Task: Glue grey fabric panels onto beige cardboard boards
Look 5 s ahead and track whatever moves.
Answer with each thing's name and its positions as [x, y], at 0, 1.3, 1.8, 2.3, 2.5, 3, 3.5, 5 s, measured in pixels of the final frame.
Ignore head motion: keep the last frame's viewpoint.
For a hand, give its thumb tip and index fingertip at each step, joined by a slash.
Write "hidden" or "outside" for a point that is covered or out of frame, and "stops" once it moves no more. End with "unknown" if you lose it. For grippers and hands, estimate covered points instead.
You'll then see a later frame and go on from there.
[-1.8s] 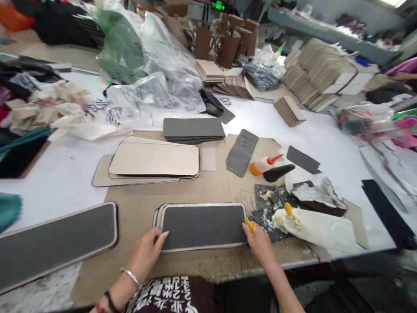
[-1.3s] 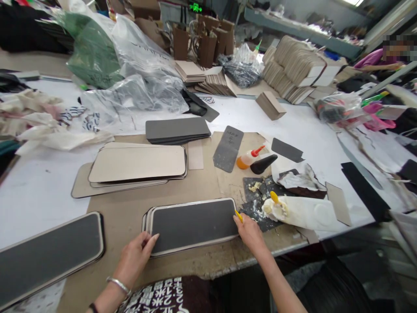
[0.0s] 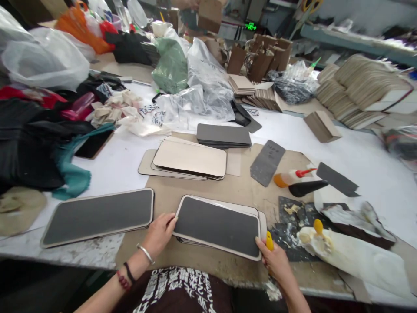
yellow-handled glue brush: [270, 245] hidden hidden [261, 244] [263, 238] [232, 212] [248, 214] [244, 234]
grey fabric panel: [217, 227] hidden hidden [210, 229] [213, 226] [209, 225] [212, 229] [203, 239]
beige cardboard board: [217, 229] hidden hidden [198, 235] [206, 228] [203, 219] [208, 223] [201, 241]
left hand: [178, 219]/[179, 219] [190, 208]/[192, 211] [191, 206]/[196, 214] [175, 211]/[174, 218] [179, 212]/[178, 216] [181, 213]/[178, 219] [180, 214]/[178, 220] [172, 225]/[169, 227]

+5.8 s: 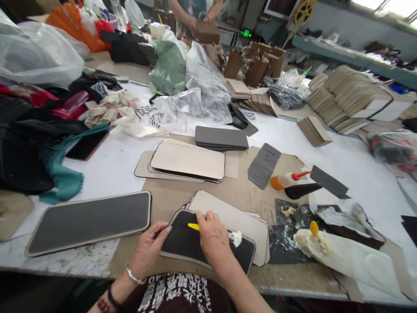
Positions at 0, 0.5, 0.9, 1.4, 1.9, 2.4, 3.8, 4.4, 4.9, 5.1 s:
yellow-handled glue brush: [214, 232] [267, 262] [268, 252] [270, 254] [266, 269] [259, 271] hidden [257, 258] [263, 260] [259, 249]
grey fabric panel: [204, 243] [204, 241] [204, 241] [207, 243] [205, 241] [206, 241] [206, 238] stops
beige cardboard board: [204, 245] [204, 243] [204, 243] [207, 245] [205, 243] [206, 243] [206, 240] stops
right hand: [205, 225]/[198, 211] [265, 260]/[261, 262] [259, 247]/[264, 255] [264, 250]/[263, 254] [257, 263]/[257, 272] [246, 262]/[247, 274] unknown

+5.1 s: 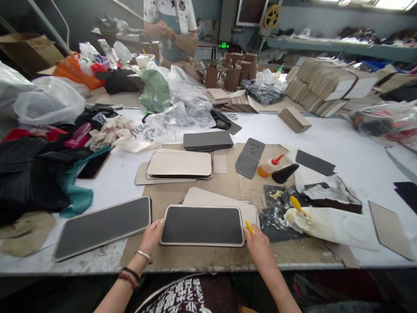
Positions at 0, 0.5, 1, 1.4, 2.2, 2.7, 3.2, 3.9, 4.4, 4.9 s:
yellow-handled glue brush: [250, 230] [250, 229] [251, 229] [250, 230] [178, 207] [149, 208] stops
grey fabric panel: [203, 225] [174, 227] [182, 229] [186, 230] [50, 236] [24, 224] [40, 217] [34, 221] [43, 221] [50, 224]
beige cardboard board: [203, 227] [174, 229] [182, 231] [186, 232] [51, 238] [25, 225] [40, 218] [35, 222] [43, 223] [51, 225]
left hand: [168, 220]/[169, 224] [166, 219]/[168, 224] [168, 218]/[170, 223] [169, 219]/[170, 224] [82, 230]/[87, 238] [50, 235]/[50, 246] [56, 233]/[60, 239] [53, 236]/[56, 243] [54, 237]/[57, 241] [56, 237]/[59, 242]
right hand: [246, 229]/[246, 233] [239, 226]/[244, 232] [240, 227]/[244, 234] [240, 228]/[244, 234] [165, 209]/[175, 214] [138, 209]/[147, 213] [145, 209]/[150, 212] [145, 209]/[150, 212] [144, 209]/[149, 213] [144, 210]/[147, 213]

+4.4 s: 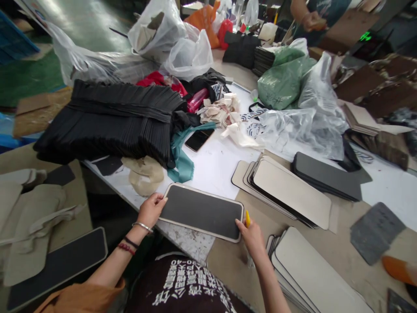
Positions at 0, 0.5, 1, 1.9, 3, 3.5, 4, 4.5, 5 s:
yellow-handled glue brush: [248, 223] [248, 222] [248, 221] [314, 285] outside outside outside [345, 299] [364, 311]
grey fabric panel: [201, 212] [201, 214] [201, 218] hidden hidden [241, 236] stops
beige cardboard board: [201, 214] [201, 216] [201, 219] hidden hidden [240, 237] stops
beige cardboard board: [315, 276] [315, 276] [315, 276] [315, 276] hidden [334, 303] [339, 307] stops
right hand: [238, 220]/[242, 227] [238, 221]/[241, 227] [238, 220]/[241, 227] [318, 268]/[298, 265] outside outside unknown

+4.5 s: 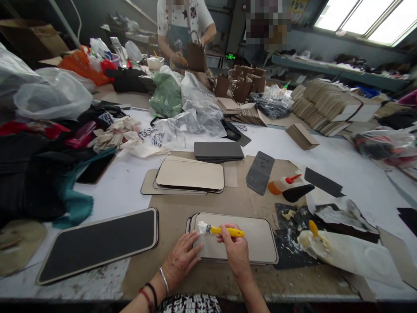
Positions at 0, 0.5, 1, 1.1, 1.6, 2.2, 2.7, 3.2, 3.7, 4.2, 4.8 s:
yellow-handled glue brush: [220, 230] [235, 230] [261, 232] [270, 234] [290, 243] [275, 266] [226, 267] [213, 258] [217, 244] [287, 251] [243, 274]
right hand: [224, 226]/[222, 228] [235, 226]/[234, 228] [264, 228]/[261, 230] [273, 232]/[270, 233] [292, 242]/[288, 241] [275, 271]/[270, 262] [227, 276]/[221, 264] [214, 261]/[210, 257] [221, 246]/[216, 244] [288, 250]/[287, 249] [247, 280]/[240, 272]

